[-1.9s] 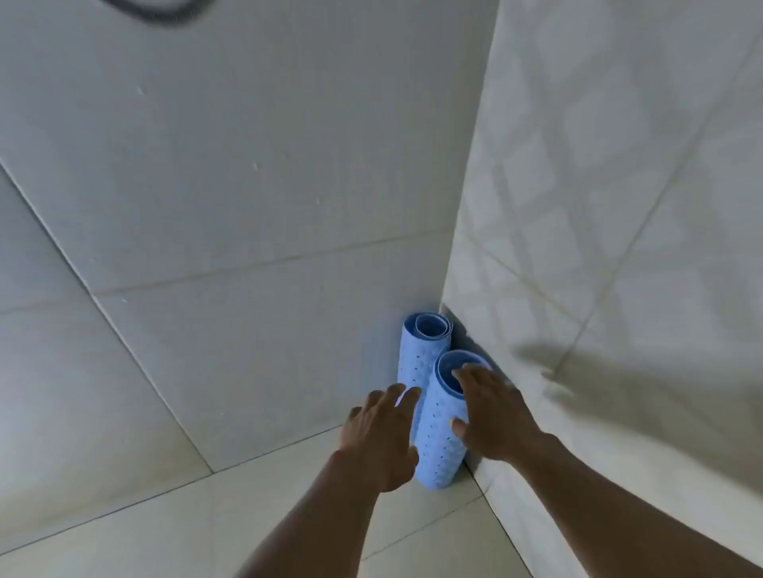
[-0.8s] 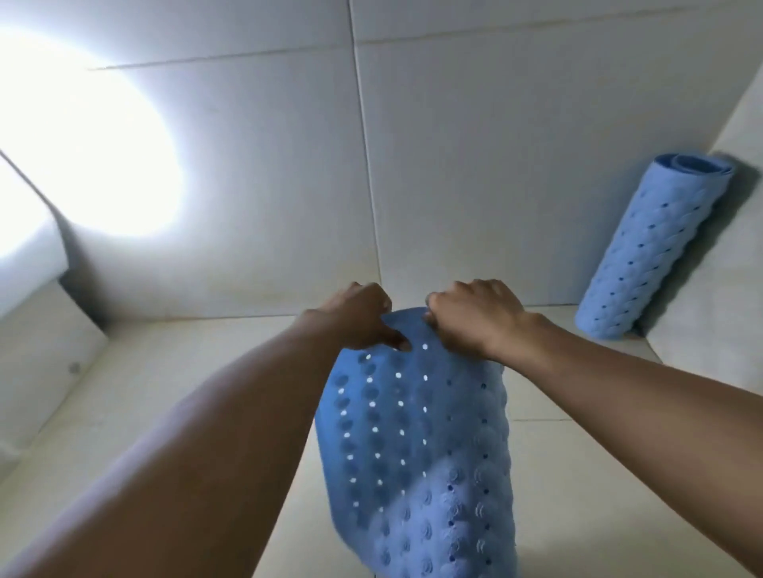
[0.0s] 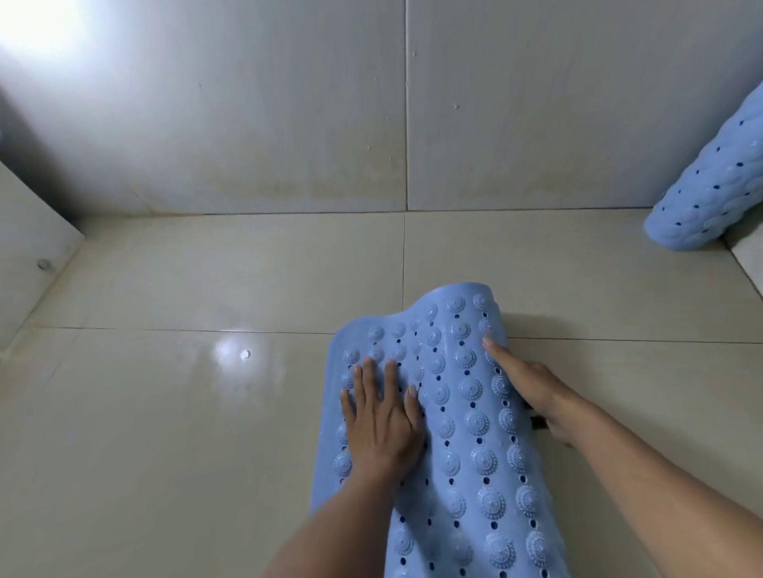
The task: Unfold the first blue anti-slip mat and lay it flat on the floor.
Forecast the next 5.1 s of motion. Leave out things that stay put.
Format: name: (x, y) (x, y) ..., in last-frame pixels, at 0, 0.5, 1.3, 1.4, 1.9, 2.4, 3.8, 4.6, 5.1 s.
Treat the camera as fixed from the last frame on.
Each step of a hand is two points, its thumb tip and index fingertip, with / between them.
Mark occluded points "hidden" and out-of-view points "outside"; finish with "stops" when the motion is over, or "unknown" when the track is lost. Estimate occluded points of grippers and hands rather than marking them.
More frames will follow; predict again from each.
blue anti-slip mat: (441, 441) (460, 451) (475, 435) (473, 431) (481, 417) (488, 419) (499, 404) stops
left hand: (412, 388)/(395, 356) (400, 387)/(376, 352) (457, 412)/(425, 359) (447, 408)/(418, 354) (504, 461)/(474, 391) (507, 460)/(471, 390) (496, 450)/(464, 384) (573, 378)/(542, 333) (581, 376)/(552, 324)
right hand: (479, 343)/(478, 374) (504, 371)/(552, 368) (577, 377)/(576, 381) (585, 389)/(587, 389) (615, 370)/(623, 374) (612, 373)/(675, 351) (572, 422)/(606, 383) (600, 363)/(607, 333) (597, 359)/(605, 337)

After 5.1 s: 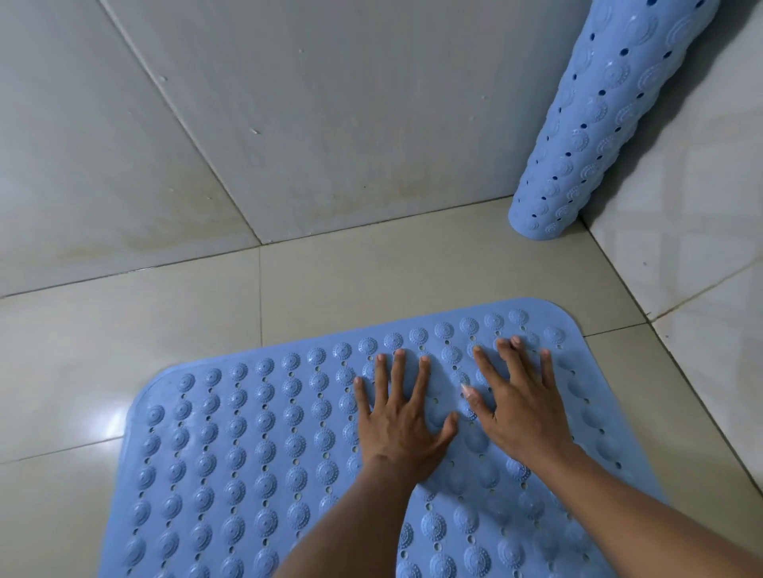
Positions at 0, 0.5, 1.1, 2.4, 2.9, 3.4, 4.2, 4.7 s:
left hand: (455, 413)/(424, 355) (236, 492)/(206, 434) (231, 449)/(204, 402) (488, 487)/(468, 423) (491, 487)/(469, 442) (496, 490)/(470, 439) (213, 557)/(185, 495) (221, 562)/(200, 498)
right hand: (470, 388)/(482, 354) (292, 472)/(310, 415) (280, 430)/(279, 384) (537, 472)/(545, 416) (536, 469)/(538, 426) (536, 472)/(536, 427) (253, 544)/(254, 479) (244, 550)/(243, 484)

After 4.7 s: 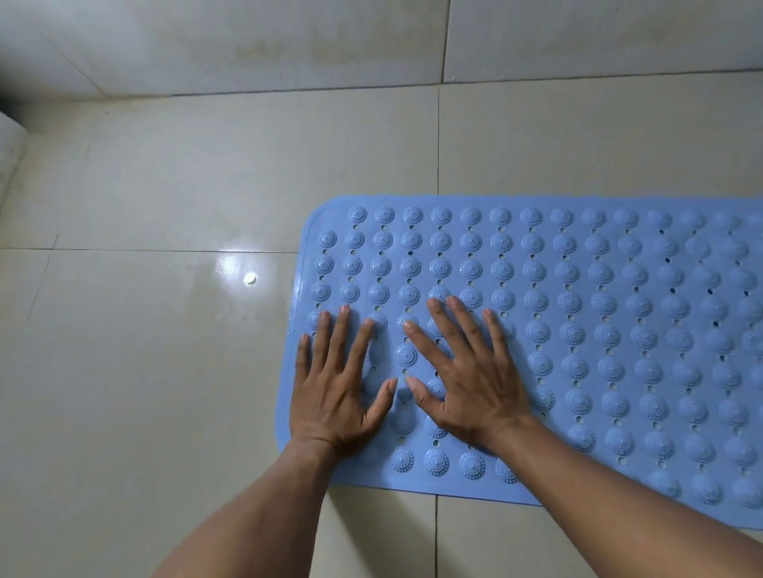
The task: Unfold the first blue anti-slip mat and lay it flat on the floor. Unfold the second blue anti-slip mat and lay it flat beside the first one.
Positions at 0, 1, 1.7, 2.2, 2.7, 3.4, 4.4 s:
blue anti-slip mat: outside outside outside outside outside (491, 214) (642, 326)
left hand: (388, 380)/(369, 322) (606, 296)/(640, 188) unknown
right hand: (413, 375)/(414, 320) outside outside outside unknown

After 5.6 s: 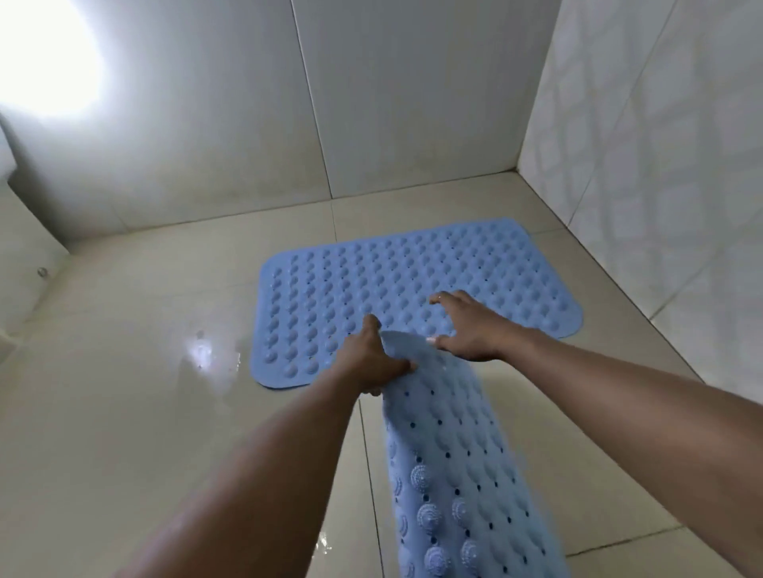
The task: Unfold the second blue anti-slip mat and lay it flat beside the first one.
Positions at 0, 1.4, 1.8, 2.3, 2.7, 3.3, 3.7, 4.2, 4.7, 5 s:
blue anti-slip mat: (465, 471) (500, 509) (500, 500) (488, 504) (494, 496) (491, 489) (482, 486) (484, 488) (462, 470) (462, 470)
left hand: (411, 363)/(381, 333) (429, 396)/(383, 397) (416, 397)/(365, 394) (388, 405)/(327, 408) (360, 433)/(312, 420) (365, 424)/(305, 429) (345, 423)/(295, 425) (310, 442)/(277, 431) (384, 471)/(328, 428) (389, 475)/(330, 432)
right hand: (430, 341)/(434, 304) (464, 424)/(474, 401) (477, 431)/(490, 400) (477, 435)/(492, 399) (505, 429)/(513, 393) (493, 423)/(516, 392) (501, 422)/(519, 392) (476, 426)/(499, 390) (478, 428)/(496, 391) (486, 429)/(502, 394)

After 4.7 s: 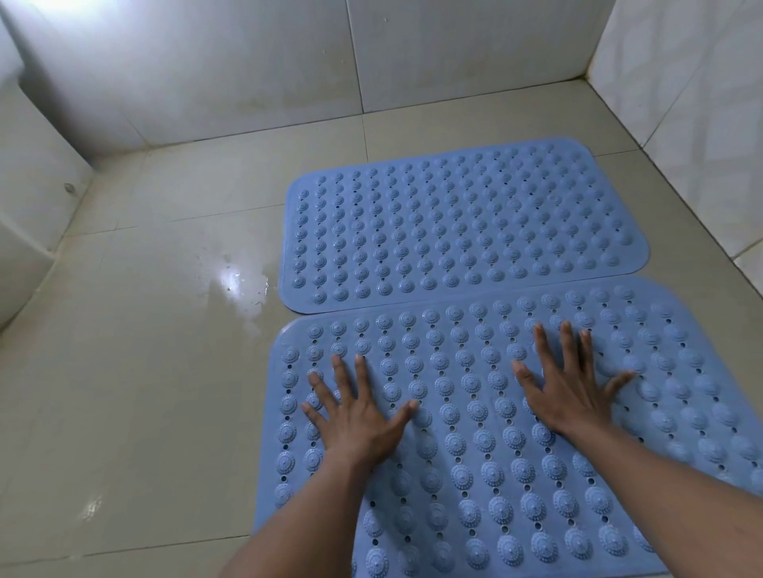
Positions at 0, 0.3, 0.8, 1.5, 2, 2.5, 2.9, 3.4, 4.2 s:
left hand: (416, 399)/(358, 354) (420, 403)/(361, 358) (424, 399)/(363, 357) (389, 361)/(359, 324) (393, 361)/(364, 320) (419, 388)/(386, 346) (570, 330)/(553, 285) (568, 350)/(549, 305) (568, 366)/(548, 322)
right hand: (517, 364)/(541, 327) (526, 365)/(547, 331) (528, 360)/(549, 325) (407, 355)/(414, 316) (409, 355)/(416, 318) (487, 389)/(494, 350) (607, 319)/(619, 281) (591, 332)/(612, 293) (598, 338)/(617, 304)

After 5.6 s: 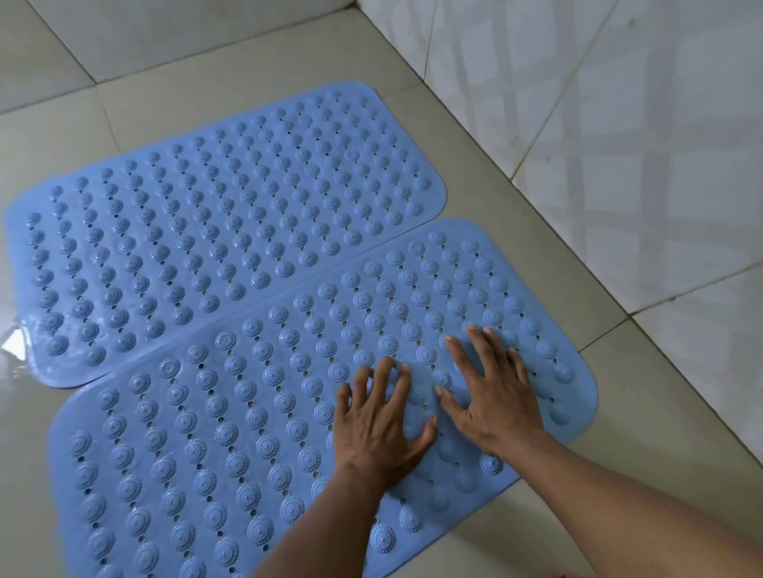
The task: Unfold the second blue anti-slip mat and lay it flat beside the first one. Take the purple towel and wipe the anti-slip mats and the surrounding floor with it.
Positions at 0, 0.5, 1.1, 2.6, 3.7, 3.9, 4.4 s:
left hand: (433, 425)/(402, 380) (242, 535)/(212, 482) (228, 553)/(180, 502) unknown
right hand: (442, 387)/(453, 336) (286, 499)/(278, 442) (264, 518)/(250, 459) unknown

